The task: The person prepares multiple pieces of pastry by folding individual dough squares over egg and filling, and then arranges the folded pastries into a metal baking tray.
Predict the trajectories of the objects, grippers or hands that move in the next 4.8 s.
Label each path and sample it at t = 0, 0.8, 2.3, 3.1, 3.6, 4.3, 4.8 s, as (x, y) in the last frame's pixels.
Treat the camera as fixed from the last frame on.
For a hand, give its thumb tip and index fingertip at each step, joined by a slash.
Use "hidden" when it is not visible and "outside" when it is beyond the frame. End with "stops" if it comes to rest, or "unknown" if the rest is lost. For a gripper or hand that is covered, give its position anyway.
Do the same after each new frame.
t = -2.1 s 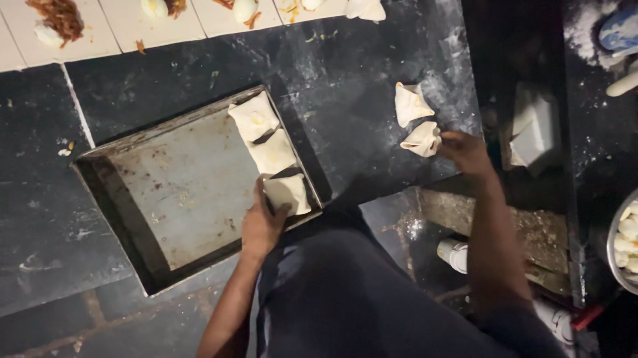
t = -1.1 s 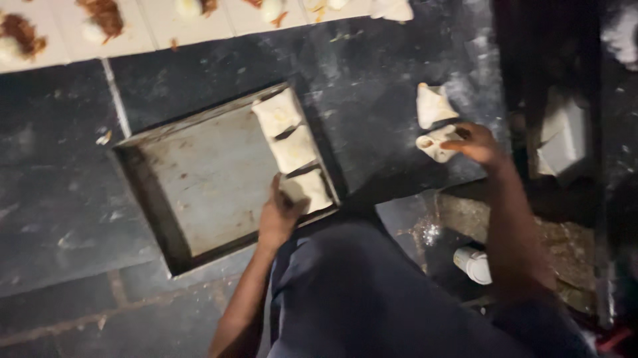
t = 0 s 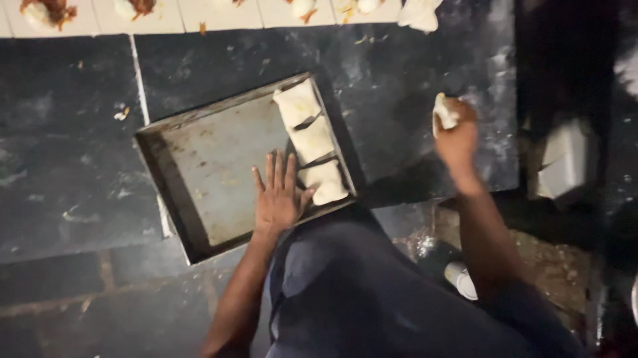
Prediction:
metal baking tray: (246, 167) (246, 167) (246, 167) (167, 165) stops
folded pastry: (324, 188) (296, 197) (202, 198) stops
folded pastry: (445, 112) (290, 140) (191, 153) stops
folded pastry: (420, 13) (420, 13) (255, 106) (167, 113) stops
dough square with egg filling: (366, 8) (366, 8) (366, 8) outside (367, 111) (390, 156) (401, 159)
left hand: (313, 190)/(288, 156) (306, 212)/(281, 178) (225, 158)/(192, 147) (53, 182)/(33, 177) (250, 156)/(241, 133) (352, 190)/(361, 181) (375, 184)/(380, 169)
right hand: (435, 113)/(446, 102) (300, 151)/(298, 131) (265, 126)/(249, 106) (374, 6)/outside (372, 163)/(371, 153) (401, 155)/(401, 140) (425, 140)/(428, 132)

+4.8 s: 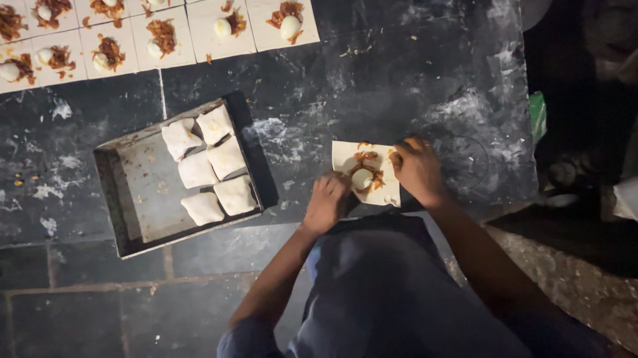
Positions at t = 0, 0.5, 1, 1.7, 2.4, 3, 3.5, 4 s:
metal baking tray: (177, 179) (177, 179) (177, 179) (177, 179) (177, 179) (177, 179) (189, 170) (164, 176)
dough square with egg filling: (366, 174) (366, 173) (360, 174) (357, 177) (351, 184) (344, 185) (311, 196) (126, 231)
left hand: (345, 199)/(348, 184) (367, 179)/(360, 150) (371, 190)/(370, 158) (374, 199)/(370, 166) (347, 187)/(333, 165) (328, 197)/(322, 173) (114, 230)/(99, 228) (120, 231)/(98, 223)
right hand: (395, 155)/(397, 147) (374, 185)/(377, 175) (386, 190)/(382, 182) (386, 194)/(382, 187) (367, 183)/(363, 178) (355, 193)/(354, 163) (315, 205)/(309, 185) (157, 237)/(138, 227)

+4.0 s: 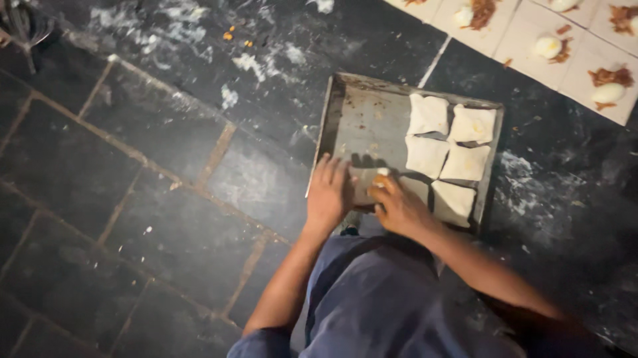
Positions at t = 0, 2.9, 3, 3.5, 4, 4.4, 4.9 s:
dough square with egg filling: (367, 185) (385, 183) stops
dough square with egg filling: (605, 86) (605, 86) (618, 54) (608, 67) (561, 123) (535, 224) (536, 231)
left hand: (355, 178)/(345, 158) (394, 292)/(375, 278) (385, 295)/(367, 280) (382, 285)/(366, 268) (407, 262)/(397, 243) (502, 255)/(513, 242) (539, 253)/(553, 244)
right hand: (381, 207)/(375, 187) (600, 80)/(618, 70) (596, 77)/(616, 68) (583, 76)/(588, 74) (566, 165)/(567, 163) (566, 276)/(568, 263) (587, 231)/(593, 228)

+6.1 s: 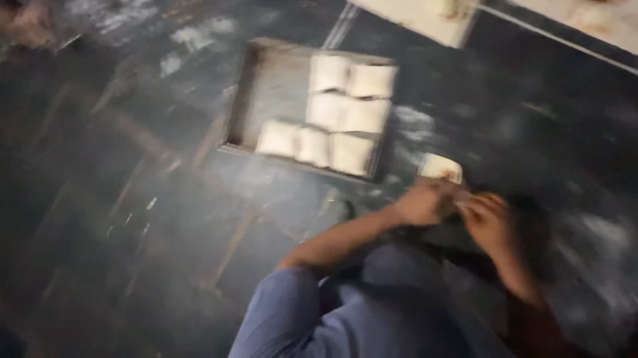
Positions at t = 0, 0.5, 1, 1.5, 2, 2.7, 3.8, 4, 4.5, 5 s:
dough square with egg filling: (442, 179) (448, 184) (443, 193) (436, 194) (400, 144) (241, 133) stops
dough square with egg filling: (443, 14) (443, 14) (443, 14) (443, 14) (443, 14) (443, 14) (432, 4) (438, 0) outside outside
left hand: (455, 208)/(465, 191) (433, 199)/(450, 178) (438, 198)/(437, 165) (325, 146)/(318, 127) (282, 141)/(273, 117) (262, 135)/(263, 106) (292, 172)/(288, 146) (294, 190)/(286, 163) (244, 235)/(231, 224) (241, 234)/(227, 223)
right hand: (463, 208)/(467, 204) (466, 171)/(470, 168) (448, 203)/(447, 198) (438, 203)/(446, 183) (401, 155)/(408, 131) (289, 143)/(291, 130) (429, 45)/(435, 34) (403, 31)/(408, 19) (403, 14)/(416, 11) outside

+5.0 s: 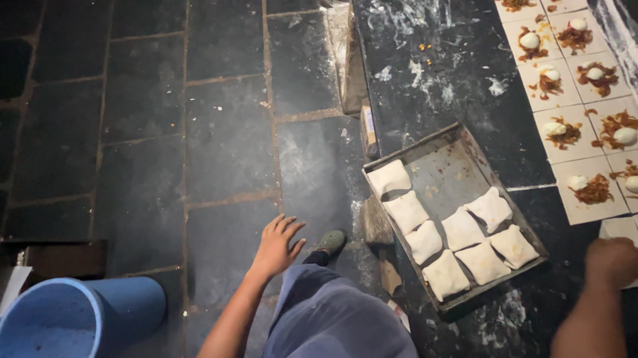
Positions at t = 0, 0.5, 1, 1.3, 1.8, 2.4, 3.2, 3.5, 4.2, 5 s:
dough square with egg filling: (620, 237) (577, 279) (564, 300) (558, 307) outside outside outside outside outside outside
left hand: (303, 241)/(303, 223) (330, 249)/(334, 228) (436, 339)/(455, 335) (426, 310)/(446, 308) (417, 353)/outside outside outside outside outside (447, 311)/(473, 299)
right hand: (606, 236)/(610, 242) (545, 293)/(548, 301) (516, 311)/(531, 301) (523, 332)/(525, 325) outside outside outside outside outside outside

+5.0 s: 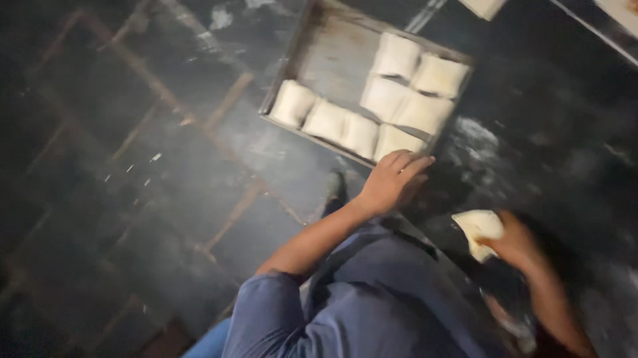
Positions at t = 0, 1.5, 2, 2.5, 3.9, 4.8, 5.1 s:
dough square with egg filling: (480, 233) (336, 82) stops
dough square with egg filling: (483, 6) outside outside outside (481, 225) (485, 229) (491, 237)
left hand: (422, 183)/(432, 158) (329, 110)/(317, 78) (248, 183)/(235, 177) (225, 205)/(211, 202) (428, 218)/(441, 217) (479, 241)/(496, 233) (487, 246)/(511, 227)
right hand: (479, 240)/(492, 218) (483, 1)/(488, 6) outside outside (487, 244)/(504, 231) (482, 262)/(486, 249) (485, 283)/(485, 268)

